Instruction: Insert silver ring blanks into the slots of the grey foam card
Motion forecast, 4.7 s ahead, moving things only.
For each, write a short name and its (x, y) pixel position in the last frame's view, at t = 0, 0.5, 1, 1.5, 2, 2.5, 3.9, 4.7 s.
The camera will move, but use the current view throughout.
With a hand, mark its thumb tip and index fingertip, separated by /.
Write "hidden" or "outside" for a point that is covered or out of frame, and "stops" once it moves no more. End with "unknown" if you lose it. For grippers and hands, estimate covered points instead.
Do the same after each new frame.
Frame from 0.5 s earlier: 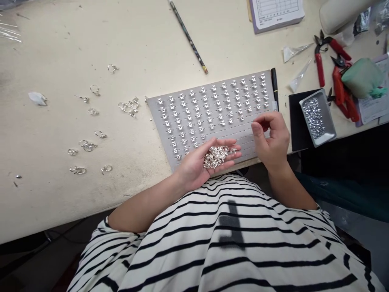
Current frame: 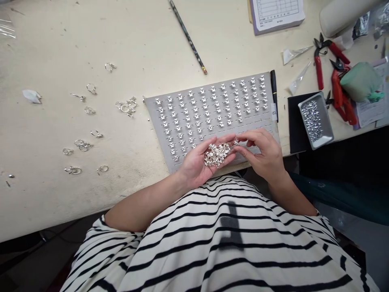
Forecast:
silver star ring blank: (235, 142) (236, 142) (249, 132) (249, 118) stops
left hand: (215, 137)/(232, 136) (215, 136)/(233, 136) (222, 140)/(234, 142) (222, 143)/(234, 146) (222, 144)/(233, 147) (221, 144)/(232, 148) (218, 142)/(230, 139) (231, 157)/(226, 160)
right hand: (236, 148)/(236, 139) (242, 143)/(236, 137) (251, 136)/(249, 135) (253, 118)/(252, 120) (253, 119)/(249, 119) (254, 115)/(254, 116) (230, 153)/(227, 150) (233, 154)/(231, 157)

